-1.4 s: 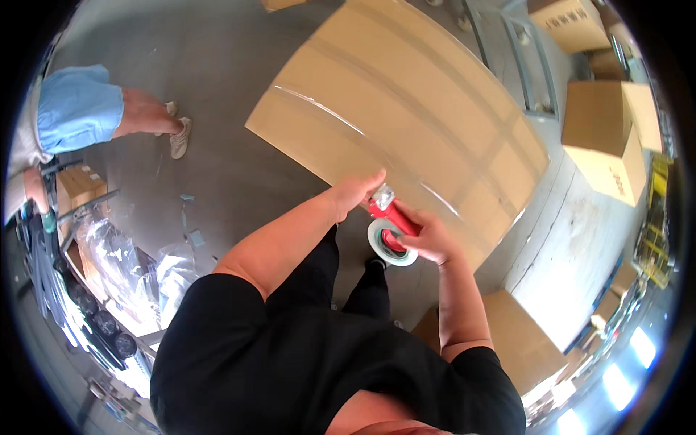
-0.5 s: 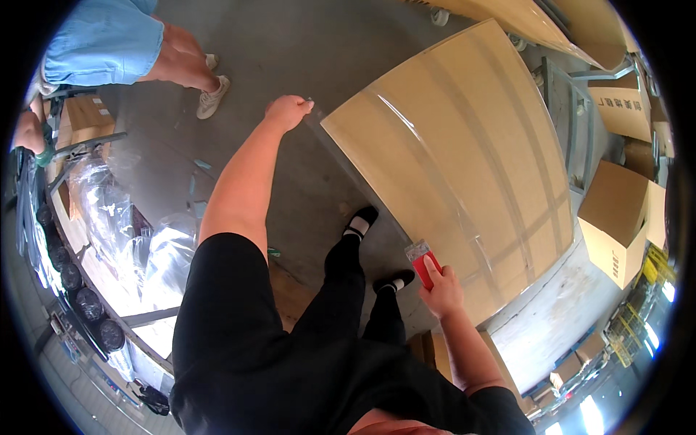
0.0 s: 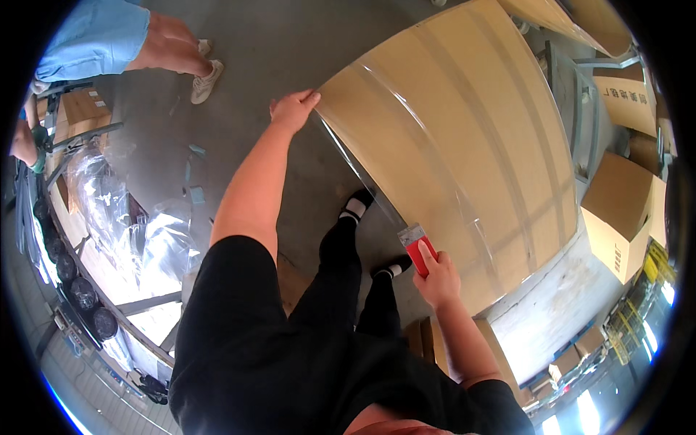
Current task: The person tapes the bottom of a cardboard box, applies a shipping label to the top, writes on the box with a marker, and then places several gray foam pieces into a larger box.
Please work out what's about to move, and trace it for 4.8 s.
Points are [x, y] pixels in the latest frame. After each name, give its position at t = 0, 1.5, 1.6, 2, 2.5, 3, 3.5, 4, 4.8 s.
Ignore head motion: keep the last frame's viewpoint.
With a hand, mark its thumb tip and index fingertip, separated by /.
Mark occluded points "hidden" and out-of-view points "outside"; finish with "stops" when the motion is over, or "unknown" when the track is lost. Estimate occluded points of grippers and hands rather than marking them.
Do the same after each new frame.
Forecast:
large taped cardboard box: [462, 152] [462, 152] [462, 152] [462, 152] [453, 163] [466, 194] [484, 202] [504, 248] [504, 248]
red tape dispenser with clear tape: [419, 250] [464, 326] [465, 324] [443, 318] [471, 339] [522, 292] [518, 329] [488, 332] [441, 343]
left hand: [318, 95]/[314, 93] [413, 239]/[444, 219] [414, 239]/[446, 219] [361, 166]/[394, 141] [293, 99]/[291, 80] [298, 151]/[296, 132] [372, 265]/[364, 249] [506, 310]/[491, 307] [549, 141]/[538, 128]
right hand: [419, 274]/[422, 245] [466, 317]/[468, 310] [465, 315]/[467, 311] [456, 306]/[454, 310] [474, 346]/[475, 338] [523, 303]/[522, 294] [515, 338]/[517, 329] [486, 343]/[497, 325] [430, 355]/[444, 341]

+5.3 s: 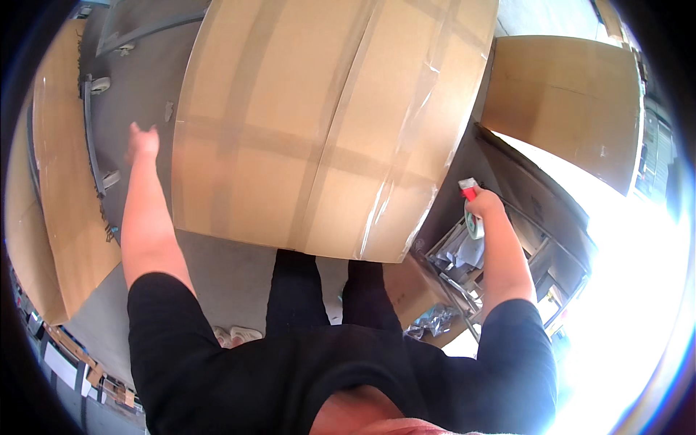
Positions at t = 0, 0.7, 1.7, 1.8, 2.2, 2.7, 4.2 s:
red tape dispenser with clear tape: [472, 209] [379, 285] [376, 269] [376, 269] [379, 271] [420, 252] [408, 293]
left hand: [153, 131]/[139, 131] [359, 240]/[364, 247] [169, 210]/[171, 216] [178, 206]/[175, 208] [183, 212]/[178, 204] [171, 217]/[162, 210] [419, 270]/[405, 275]
right hand: [471, 208]/[474, 191] [391, 295]/[379, 257] [392, 286]/[376, 260] [391, 286]/[376, 260] [396, 289]/[383, 264] [427, 268]/[422, 247] [402, 308]/[419, 289]

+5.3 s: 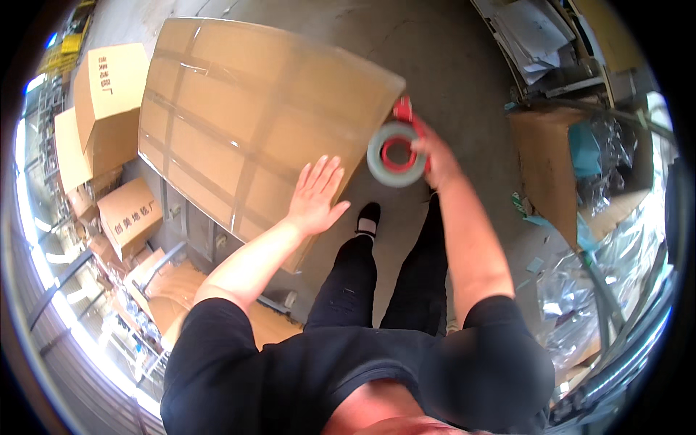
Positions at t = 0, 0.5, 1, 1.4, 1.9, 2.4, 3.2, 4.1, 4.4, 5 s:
large taped cardboard box: [256, 130] [260, 139] [260, 143] [247, 130] [256, 106] [290, 129] [361, 216] [361, 216] [361, 216] [345, 206]
red tape dispenser with clear tape: [399, 147] [374, 200] [304, 282] [277, 253] [389, 200] [334, 241] [326, 314] [312, 288] [332, 306] [230, 228]
left hand: [345, 199]/[340, 163] [348, 158]/[349, 132] [351, 149]/[350, 122] [217, 109]/[204, 88] [168, 136]/[162, 138] [206, 181]/[204, 180] [346, 298]/[335, 301] [300, 290]/[321, 288] [307, 280]/[330, 285] [313, 276]/[336, 285]
right hand: [417, 148]/[408, 121] [383, 206]/[391, 174] [307, 292]/[316, 266] [280, 264]/[300, 246] [397, 214]/[399, 206] [337, 257]/[360, 235] [325, 324]/[345, 311] [310, 299]/[330, 291] [333, 318]/[349, 310] [226, 234]/[250, 228]

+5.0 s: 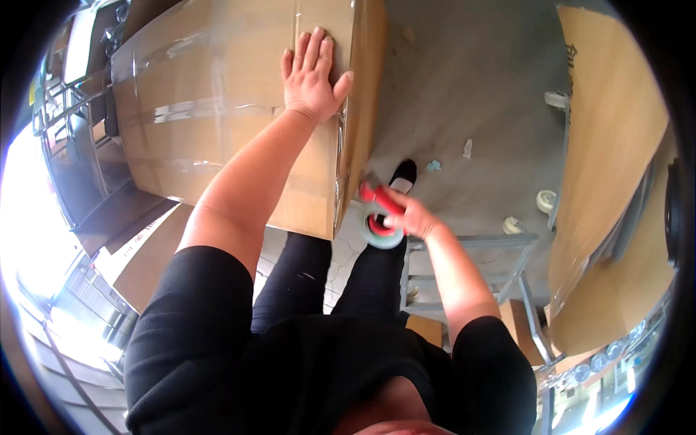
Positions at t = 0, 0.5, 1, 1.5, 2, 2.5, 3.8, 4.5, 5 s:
large taped cardboard box: [245, 109] [243, 119] [260, 111] [238, 86] [249, 94] [297, 127] [315, 66] [86, 232] hidden
red tape dispenser with clear tape: [382, 219] [341, 256] [315, 227] [422, 124] [301, 218] [276, 244] [475, 266] [481, 303] hidden
left hand: [348, 75]/[327, 39] [364, 67]/[340, 26] [201, 87]/[184, 68] [155, 158]/[164, 157] [205, 172]/[218, 180] [325, 237]/[339, 203] [262, 223]/[260, 203] [47, 188]/[57, 174] unknown
right hand: [387, 225]/[383, 188] [343, 265]/[357, 240] [320, 239]/[340, 221] [442, 134]/[447, 126] [306, 236]/[326, 205] [282, 255]/[289, 224] [459, 280]/[470, 258] [336, 393]/[358, 371] unknown

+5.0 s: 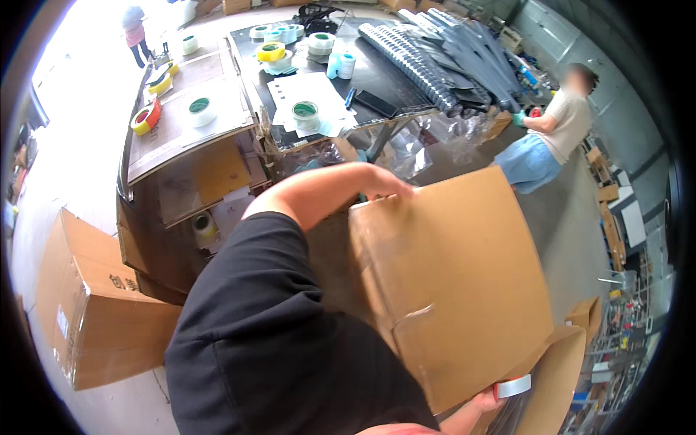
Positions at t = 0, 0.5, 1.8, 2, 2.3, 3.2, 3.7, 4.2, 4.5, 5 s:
large taped cardboard box: [457, 283] [482, 213] hidden hidden hidden [378, 127] stops
red tape dispenser with clear tape: [512, 387] [563, 274] [392, 84] stops
clear tape roll with green core: [306, 114] [306, 114] [318, 126] [304, 137] [294, 140] [288, 120] [323, 81] [321, 88] stops
white shipping label: hidden hidden [310, 118] [309, 119] [305, 114] [323, 79] stops
left hand: [411, 196]/[410, 197] [424, 219]/[438, 204] [311, 138]/[313, 137] [300, 151]/[303, 151] [292, 156]/[296, 153] [291, 137]/[292, 131] [317, 95]/[319, 92] [304, 135]/[303, 126] [310, 126]/[299, 114] [312, 134]/[293, 120]
right hand: [511, 380]/[515, 365] [555, 269]/[556, 260] [321, 113]/[316, 107] [319, 121]/[315, 109] [314, 126]/[312, 107] [330, 98]/[326, 90] [345, 87]/[346, 76] [323, 97]/[317, 94] [326, 103]/[323, 92] [329, 115]/[323, 97]

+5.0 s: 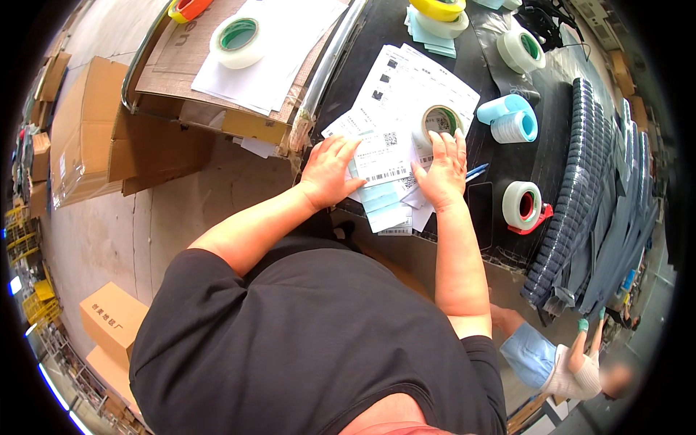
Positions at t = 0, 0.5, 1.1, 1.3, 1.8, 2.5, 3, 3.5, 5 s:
clear tape roll with green core: [439, 126] [445, 132] [455, 146] [471, 138] [459, 142] [464, 142] [414, 158] [396, 183] [396, 183]
white shipping label: [422, 156] [422, 156] [422, 156] [422, 156] [422, 156] [439, 143] [373, 171] [386, 189] [386, 189]
white shipping label: [383, 157] [383, 157] [383, 157] [383, 157] [385, 154] [361, 121] [349, 124] [412, 170] outside
left hand: [361, 180]/[358, 140] [363, 184]/[359, 139] [362, 181]/[362, 148] [362, 178]/[362, 151] [361, 178]/[361, 151] [353, 144]/[350, 132] [352, 138]/[354, 130] [377, 174]/[383, 151] [357, 421]/[373, 418]
right hand: [415, 166]/[433, 135] [435, 158]/[441, 147] [442, 166]/[452, 156] [447, 160]/[457, 142] [427, 184]/[434, 158] [441, 162]/[442, 153] [405, 196]/[395, 179] [434, 198]/[427, 187] [349, 424]/[348, 419]

